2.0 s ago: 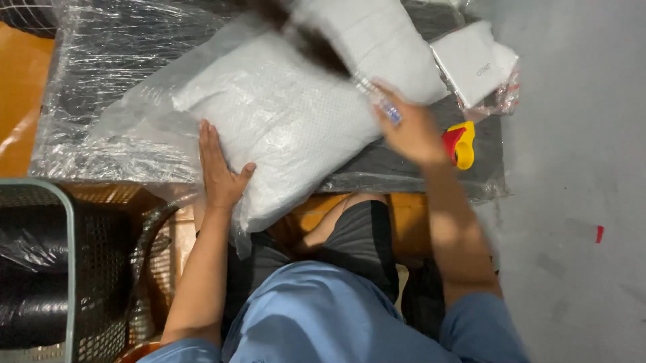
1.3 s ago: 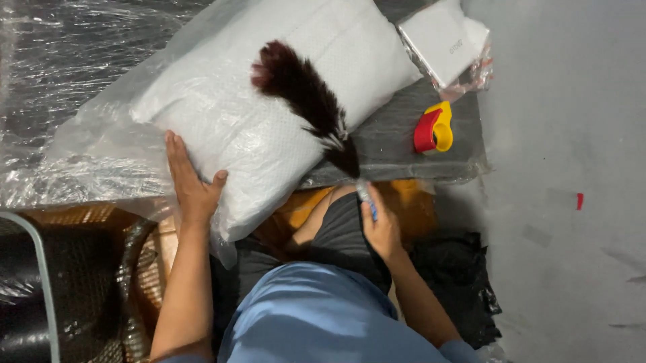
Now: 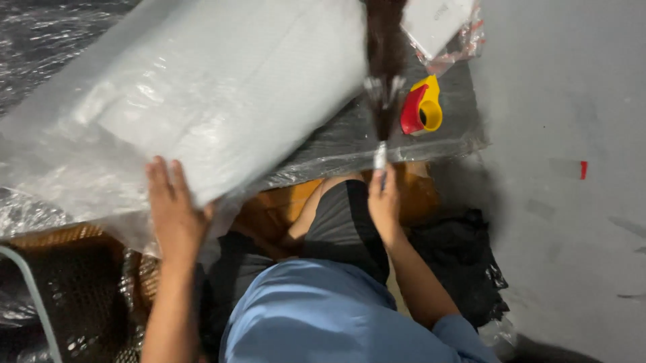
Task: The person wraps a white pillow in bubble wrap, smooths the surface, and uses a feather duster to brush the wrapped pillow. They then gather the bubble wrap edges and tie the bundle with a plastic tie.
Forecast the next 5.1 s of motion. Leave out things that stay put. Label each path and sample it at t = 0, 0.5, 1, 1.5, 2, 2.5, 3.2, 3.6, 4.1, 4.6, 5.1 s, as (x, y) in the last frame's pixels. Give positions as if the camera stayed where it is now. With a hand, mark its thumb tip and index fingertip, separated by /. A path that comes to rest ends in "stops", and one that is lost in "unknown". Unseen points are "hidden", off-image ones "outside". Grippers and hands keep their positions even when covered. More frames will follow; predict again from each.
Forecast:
white pillow in clear plastic bag: (212, 86) (215, 90) (216, 92) (217, 93) (221, 93) (227, 96) (221, 92) (221, 87) (247, 84) (261, 87) (269, 84)
brown feather duster with blue handle: (384, 76) (385, 55) (373, 58) (373, 65) stops
scrap of clear tape: hidden hidden hidden (397, 138) (398, 151) (390, 160) (388, 153) (412, 176) (473, 173) (568, 227) (587, 229)
left hand: (214, 204)/(174, 163) (111, 168)/(84, 139) (108, 170)/(85, 145) (110, 169)/(88, 148) (109, 169)/(83, 144) (122, 189)/(56, 135) (372, 144)/(373, 140) (363, 111)/(365, 115) (366, 131)/(370, 121) (364, 139)/(363, 136) (364, 139)/(363, 137)
right hand: (379, 173)/(381, 163) (398, 133)/(409, 114) (378, 129)/(375, 127) (393, 140)/(394, 140) (391, 153)/(400, 151) (390, 163)/(391, 148) (392, 157)/(392, 149) (398, 172)/(399, 166) (477, 181)/(477, 178) (563, 244)/(560, 246) (581, 246)/(573, 247)

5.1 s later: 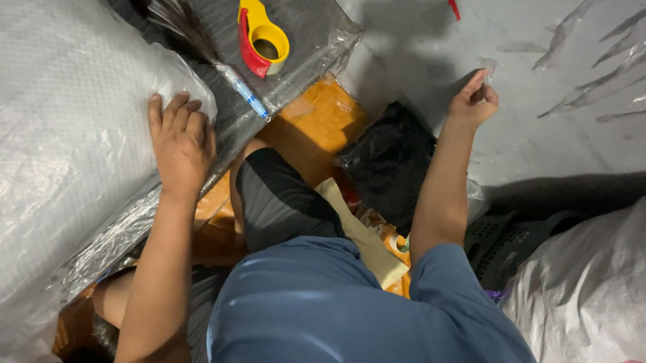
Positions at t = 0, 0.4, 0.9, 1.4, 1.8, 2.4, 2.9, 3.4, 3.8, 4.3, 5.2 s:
white pillow in clear plastic bag: (61, 126) (31, 142) (4, 195) (13, 185) (0, 184) outside outside outside (32, 187) (37, 198) outside
brown feather duster with blue handle: (182, 22) (182, 22) (182, 22) (182, 22) (182, 15) (174, 46) (151, 94) (89, 151) (145, 51) (42, 135) (42, 135)
scrap of clear tape: (488, 71) (481, 83) stops
left hand: (210, 122)/(204, 123) (227, 134)/(212, 114) outside (52, 291)/(42, 301) (20, 324)/(28, 330) unknown
right hand: (491, 88)/(486, 92) (397, 97)/(393, 100) (214, 172)/(209, 167) (181, 76)/(183, 47) (240, 95)/(239, 70) (255, 148)/(253, 134) (252, 163)/(249, 143) (226, 164)/(224, 142) (225, 120)/(230, 86) (128, 163)/(143, 136) (66, 237)/(78, 224)

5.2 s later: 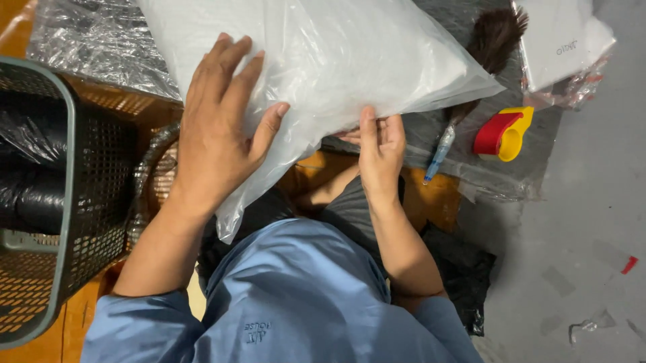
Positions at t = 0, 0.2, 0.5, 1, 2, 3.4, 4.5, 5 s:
white pillow in clear plastic bag: (313, 50) (309, 50) (306, 54) (303, 57) (295, 57) (288, 68) (286, 49) (300, 57)
brown feather duster with blue handle: (474, 86) (474, 86) (474, 86) (474, 86) (474, 86) (474, 86) (469, 86) (530, 65)
left hand: (284, 107)/(261, 58) (292, 119)/(275, 55) (310, 108)/(304, 55) (298, 107)/(301, 51) (302, 116)/(277, 45) (265, 114)/(239, 73) outside (219, 118)/(183, 107)
right hand: (368, 114)/(364, 111) (362, 117)/(358, 125) (361, 122)/(358, 128) (356, 127)/(356, 135) (347, 131)/(349, 128) (346, 145)/(353, 132) (436, 147)/(454, 135) (476, 165)/(497, 150)

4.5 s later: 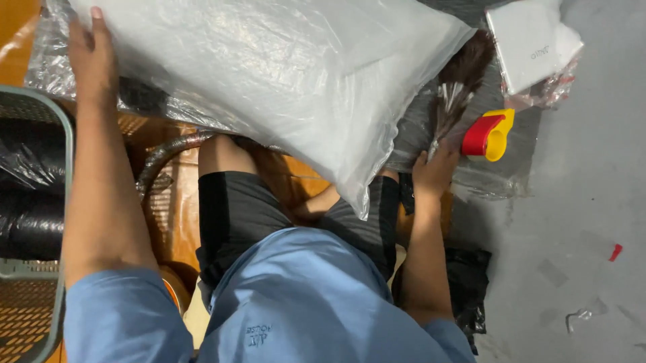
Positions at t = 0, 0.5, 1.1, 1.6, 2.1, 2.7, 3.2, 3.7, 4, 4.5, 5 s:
white pillow in clear plastic bag: (278, 66) (294, 69) (295, 66) (294, 69) (298, 66) (306, 71) (299, 71) (335, 65) (388, 64) (278, 37) (271, 36)
brown feather duster with blue handle: (454, 93) (509, 72) (453, 51) (352, 41) (306, 76) (439, 110) (501, 89) (618, 111) outside (529, 54) (470, 33)
left hand: (95, 14)/(78, 12) (218, 135)/(181, 126) (181, 127)/(144, 107) (163, 132)/(168, 131) (156, 125)/(164, 129) (121, 123)/(96, 124) (245, 187)/(175, 147) (206, 153)/(182, 121) (185, 117)/(146, 72) (99, 22)/(76, 5) (112, 54)/outside
right hand: (427, 151)/(443, 139) (466, 167)/(485, 152) (410, 155)/(410, 141) (373, 159)/(373, 136) (361, 189)/(358, 171) (400, 199)/(400, 194) (426, 148)/(433, 151) (480, 133)/(494, 147) (531, 156)/(507, 151) (434, 132)/(414, 135) (414, 118)/(394, 124)

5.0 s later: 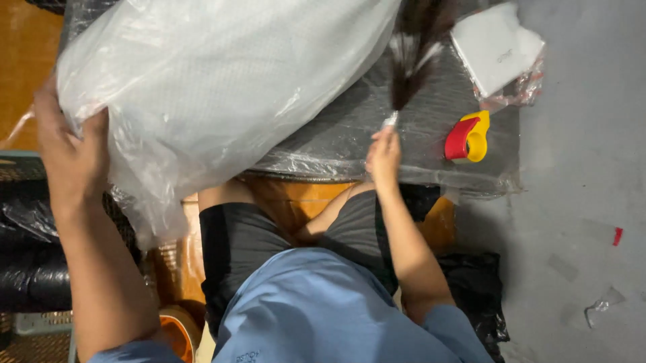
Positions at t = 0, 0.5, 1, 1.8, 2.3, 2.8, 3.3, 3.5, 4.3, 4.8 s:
white pillow in clear plastic bag: (227, 76) (233, 69) (250, 78) (241, 85) (240, 83) (237, 68) (274, 82) (272, 71) (266, 75) (272, 83)
brown feather duster with blue handle: (414, 48) (406, 58) (234, 145) (228, 172) (335, 103) (335, 66) (274, 97) (209, 184) (281, 102) (456, 55)
left hand: (103, 107)/(63, 66) (141, 105)/(109, 80) (181, 146)/(174, 146) (79, 143)/(52, 133) (284, 168)/(232, 113) (253, 151)/(200, 108) (210, 168)/(205, 141) (197, 160)/(195, 136) (154, 136)/(160, 120) (203, 168)/(189, 134)
right hand: (390, 129)/(374, 137) (384, 131)/(372, 136) (328, 193)/(326, 172) (317, 223)/(310, 203) (338, 198)/(346, 192) (288, 166)/(304, 166) (287, 223)/(302, 214) (303, 239)/(305, 221) (343, 196)/(348, 174) (434, 142)/(449, 128)

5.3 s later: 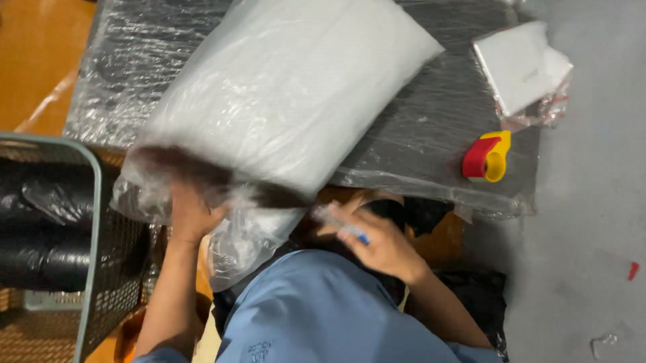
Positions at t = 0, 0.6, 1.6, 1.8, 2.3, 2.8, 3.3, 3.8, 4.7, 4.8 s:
white pillow in clear plastic bag: (288, 106) (281, 105) (281, 107) (278, 105) (274, 107) (277, 102) (284, 98) (282, 100) (284, 105) (278, 105)
brown feather duster with blue handle: (242, 190) (291, 104) (267, 99) (241, 88) (217, 92) (277, 11) (421, 19) (234, 91) (227, 55) outside
left hand: (208, 186)/(187, 151) (131, 177)/(152, 149) (275, 199)/(221, 152) (276, 196)/(221, 152) (273, 195)/(219, 159) (273, 195)/(222, 160) (277, 194)/(225, 155) (277, 196)/(230, 162) (276, 198)/(231, 170) (276, 198)/(231, 170)
right hand: (339, 234)/(330, 207) (350, 212)/(349, 182) (342, 194)/(341, 165) (347, 121)/(352, 112) (322, 92)/(315, 69) (391, 52)/(387, 31) (454, 100)/(455, 90) (320, 159)/(310, 133) (333, 51)/(321, 45) (399, 9)/(387, 1)

